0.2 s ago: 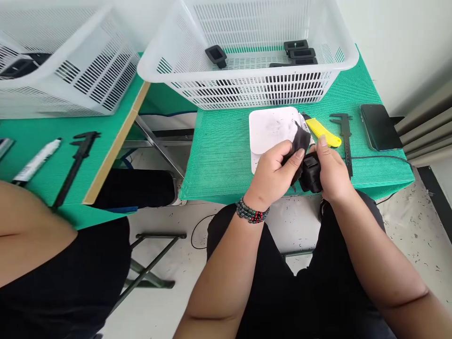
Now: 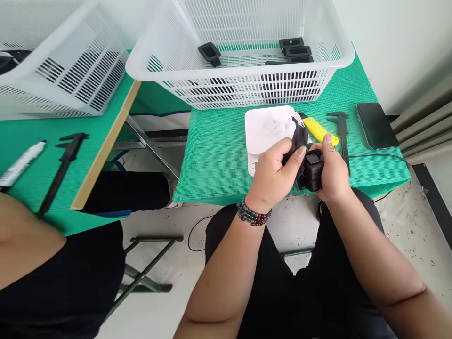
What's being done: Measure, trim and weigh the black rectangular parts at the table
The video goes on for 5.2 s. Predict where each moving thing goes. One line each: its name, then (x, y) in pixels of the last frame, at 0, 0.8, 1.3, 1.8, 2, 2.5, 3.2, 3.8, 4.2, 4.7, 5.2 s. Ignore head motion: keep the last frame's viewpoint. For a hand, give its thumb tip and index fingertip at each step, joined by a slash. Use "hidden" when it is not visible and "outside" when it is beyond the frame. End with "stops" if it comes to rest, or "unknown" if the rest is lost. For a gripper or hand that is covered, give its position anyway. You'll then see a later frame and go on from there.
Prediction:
black rectangular plastic part: (313, 170) (312, 172) (334, 157) (334, 153) (332, 155) (325, 159) (316, 166) (295, 151) (300, 160) (301, 166) (300, 169)
black sandpaper scrap: (299, 141) (299, 140) (320, 152) (301, 147) (311, 150) (306, 151) (297, 151) (264, 139) (277, 140) (270, 143) (288, 169)
left hand: (309, 146)/(290, 165) (306, 150)/(296, 169) (321, 161)/(307, 177) (309, 157)/(293, 176) (313, 159)/(297, 176) (314, 158)/(306, 160) (304, 154)/(298, 167) (282, 135)/(285, 149) (291, 140)/(292, 151) (285, 145)/(285, 159) (297, 171)/(294, 142)
right hand: (326, 129)/(310, 153) (318, 137)/(312, 155) (347, 130)/(337, 143) (358, 128)/(341, 145) (355, 124)/(339, 141) (341, 125)/(331, 145) (323, 132)/(319, 154) (309, 157)/(306, 129) (285, 189)/(292, 128) (289, 188)/(287, 144) (286, 183)/(281, 150)

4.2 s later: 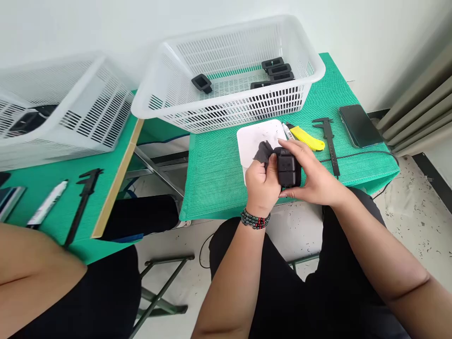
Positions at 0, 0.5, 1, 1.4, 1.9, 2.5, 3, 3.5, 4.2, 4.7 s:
black rectangular plastic part: (287, 169) (288, 174) (289, 176) (274, 205) (284, 185) (292, 184) (283, 200) (291, 179) (303, 193) (303, 189)
black sandpaper scrap: (264, 153) (257, 157) (273, 179) (215, 170) (269, 170) (275, 189) (266, 175) (253, 192) (286, 184) (286, 182)
left hand: (276, 152)/(280, 160) (269, 157)/(275, 169) (281, 180)/(276, 154) (196, 171)/(200, 130) (277, 175)/(281, 140) (285, 199)/(299, 153) (270, 176)/(288, 167) (248, 206)/(279, 160) (299, 196)/(305, 168) (299, 189)/(305, 165)
right hand: (277, 197)/(273, 142) (281, 195)/(272, 156) (279, 191)/(269, 161) (270, 219)/(257, 186) (273, 200)/(268, 183) (280, 208)/(266, 175) (283, 197)/(261, 185) (294, 182)/(275, 167) (302, 185)/(290, 190) (304, 183)/(290, 184)

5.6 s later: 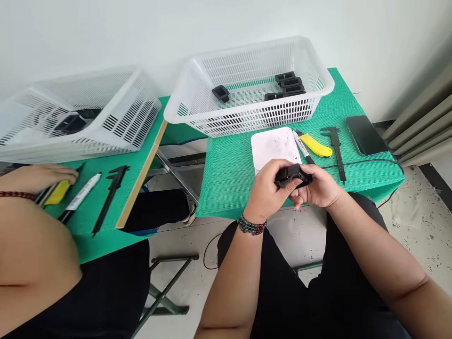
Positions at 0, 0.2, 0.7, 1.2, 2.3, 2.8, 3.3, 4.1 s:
left hand: (301, 177)/(295, 169) (302, 175)/(293, 166) (279, 170)/(287, 159) (289, 170)/(290, 152) (297, 170)/(295, 148) (299, 172)/(294, 148) (297, 173)/(296, 151) (304, 174)/(303, 151)
right hand: (296, 166)/(289, 182) (298, 153)/(286, 171) (308, 156)/(290, 162) (295, 168)/(294, 147) (290, 171)/(283, 174) (290, 172)/(280, 162) unknown

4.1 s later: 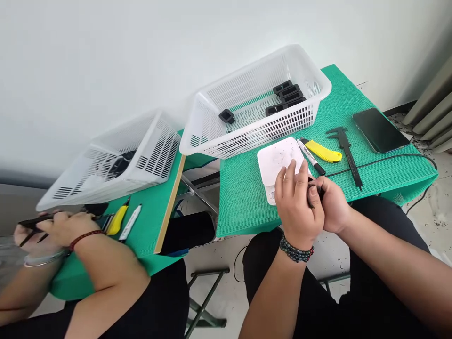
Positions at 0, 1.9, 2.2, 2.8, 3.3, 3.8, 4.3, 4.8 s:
black rectangular plastic part: (315, 190) (381, 279) (372, 274) (363, 271) (412, 305) (365, 289) (345, 283) (327, 272)
left hand: (312, 187)/(308, 162) (385, 300)/(371, 280) (372, 284)/(371, 277) (358, 275)/(364, 271) (401, 311)/(412, 300) (392, 326)/(374, 276) (376, 328)/(339, 257) (333, 292)/(322, 243)
right hand: (308, 186)/(307, 184) (362, 226)/(378, 289) (356, 233)/(368, 282) (344, 232)/(356, 273) (402, 257)/(402, 315) (360, 237)/(338, 260) (358, 249)/(329, 257) (379, 282)/(337, 270)

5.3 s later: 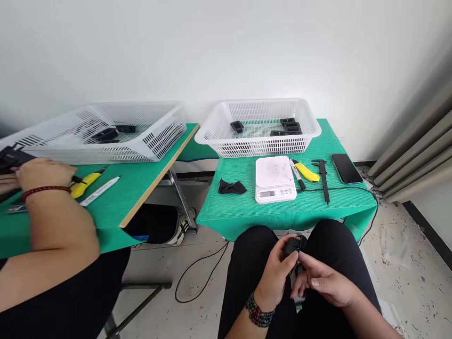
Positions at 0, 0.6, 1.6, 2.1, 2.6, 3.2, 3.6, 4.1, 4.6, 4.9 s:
black rectangular plastic part: (292, 250) (296, 255) (308, 262) (304, 262) (303, 263) (300, 262) (300, 260) (305, 270) (310, 281) (311, 280)
left hand: (295, 252)/(296, 238) (305, 262)/(303, 239) (314, 266)/(313, 247) (304, 250)/(303, 249) (303, 254)/(303, 252) (292, 246)/(290, 247) (287, 251)/(290, 249) (294, 250)/(292, 248) (302, 255)/(303, 263) (300, 256)/(303, 262)
right hand: (312, 285)/(290, 251) (316, 272)/(291, 250) (308, 256)/(306, 246) (305, 250)/(302, 252) (304, 253)/(305, 261) (309, 247)/(300, 246) (307, 253)/(305, 255) (309, 248)/(308, 262) (315, 247)/(314, 269) (318, 247)/(315, 269)

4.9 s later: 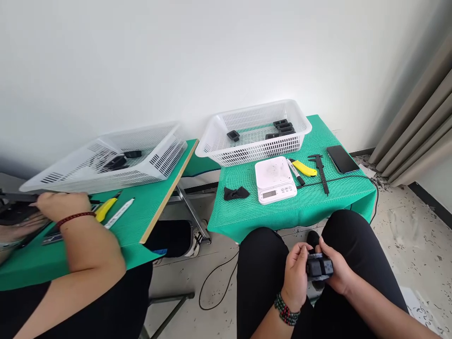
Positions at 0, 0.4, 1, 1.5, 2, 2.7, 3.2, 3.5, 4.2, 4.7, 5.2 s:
black rectangular plastic part: (319, 267) (314, 254) (310, 243) (306, 240) (306, 248) (307, 249) (310, 247) (309, 248) (312, 245) (310, 247) (315, 246)
left hand: (306, 247)/(311, 252) (302, 237)/(305, 244) (303, 241)/(302, 241) (300, 244)/(301, 243) (296, 245)/(299, 246) (298, 245)/(303, 240) (315, 248)/(306, 233) (314, 251)/(302, 233) (311, 245)/(309, 242) (311, 250)/(306, 233) (311, 264)/(311, 231)
right hand: (323, 237)/(323, 258) (323, 232)/(322, 249) (314, 260)/(313, 236) (314, 262)/(308, 234) (319, 260)/(304, 241) (315, 271)/(312, 242) (312, 264)/(311, 237) (308, 263)/(307, 245) (312, 255)/(311, 244) (312, 256)/(311, 245) (319, 261)/(314, 240)

